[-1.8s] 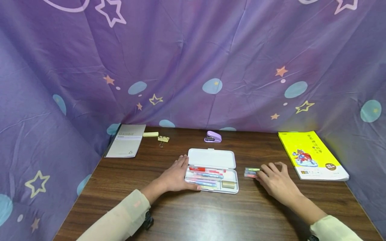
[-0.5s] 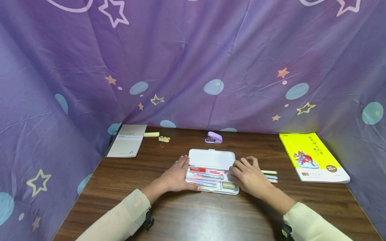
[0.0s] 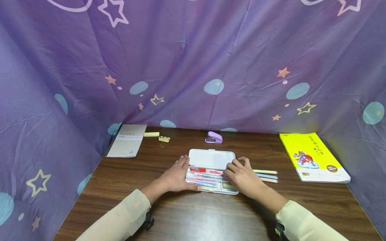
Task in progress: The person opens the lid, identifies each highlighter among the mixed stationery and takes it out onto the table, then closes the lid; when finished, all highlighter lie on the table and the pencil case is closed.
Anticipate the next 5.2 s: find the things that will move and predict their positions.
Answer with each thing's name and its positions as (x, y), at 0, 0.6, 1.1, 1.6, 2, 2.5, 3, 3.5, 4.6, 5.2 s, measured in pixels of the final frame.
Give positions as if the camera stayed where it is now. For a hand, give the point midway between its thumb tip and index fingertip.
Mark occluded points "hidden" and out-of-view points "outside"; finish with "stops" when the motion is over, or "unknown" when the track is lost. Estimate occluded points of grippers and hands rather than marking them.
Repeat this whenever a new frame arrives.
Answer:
blue highlighter: (209, 175) (209, 175) (208, 175) (207, 175) (204, 176) (201, 175) (199, 174) (200, 171) (222, 168) (238, 172)
right hand: (230, 173) (225, 173) (223, 173) (223, 173) (219, 178) (212, 178) (206, 172) (208, 171) (229, 167) (245, 171)

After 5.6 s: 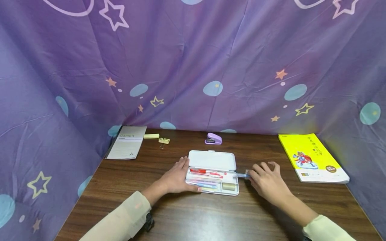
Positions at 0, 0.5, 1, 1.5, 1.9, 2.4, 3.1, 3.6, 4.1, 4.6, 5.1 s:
blue highlighter: (248, 176) (258, 179) stops
right hand: (254, 175) (262, 178) (263, 179) (263, 180) (263, 180) (256, 178) (233, 174) (229, 176) (225, 178) (220, 178) (214, 178)

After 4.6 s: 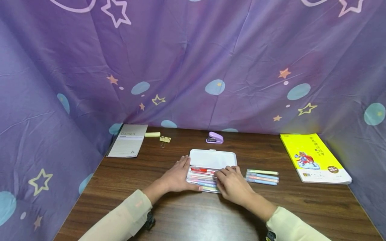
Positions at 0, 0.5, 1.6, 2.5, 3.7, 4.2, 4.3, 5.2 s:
peach highlighter: (204, 177) (202, 176) (204, 176) (199, 175) (207, 171) (219, 172) (222, 172) (245, 176)
right hand: (221, 177) (215, 177) (218, 176) (208, 174) (215, 171) (227, 171) (229, 171) (254, 177)

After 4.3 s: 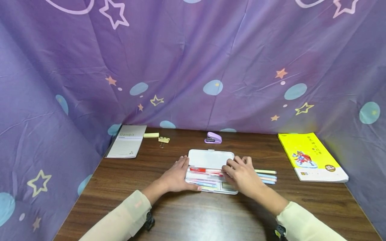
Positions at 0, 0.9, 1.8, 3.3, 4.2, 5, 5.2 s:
peach highlighter: (220, 171) (244, 176) (257, 183) hidden (262, 185) stops
right hand: (228, 171) (252, 177) (263, 183) (242, 180) (220, 186) stops

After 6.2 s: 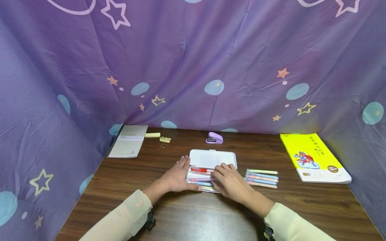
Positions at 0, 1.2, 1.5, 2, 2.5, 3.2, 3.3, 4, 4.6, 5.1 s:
pink-purple highlighter: (201, 179) (199, 177) (201, 175) (211, 173) (222, 172) (241, 173) (243, 174) (256, 182) (257, 188) (258, 187)
right hand: (216, 178) (208, 176) (211, 173) (219, 170) (229, 171) (247, 172) (249, 173) (261, 182) (263, 186) (262, 187)

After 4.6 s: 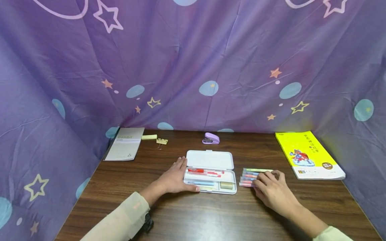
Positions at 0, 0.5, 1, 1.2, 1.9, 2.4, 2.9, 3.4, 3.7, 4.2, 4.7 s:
right hand: (259, 184) (259, 185) (259, 186) (259, 185) (258, 183) (253, 181) (237, 178) (226, 180) (220, 184) (218, 185) (217, 186)

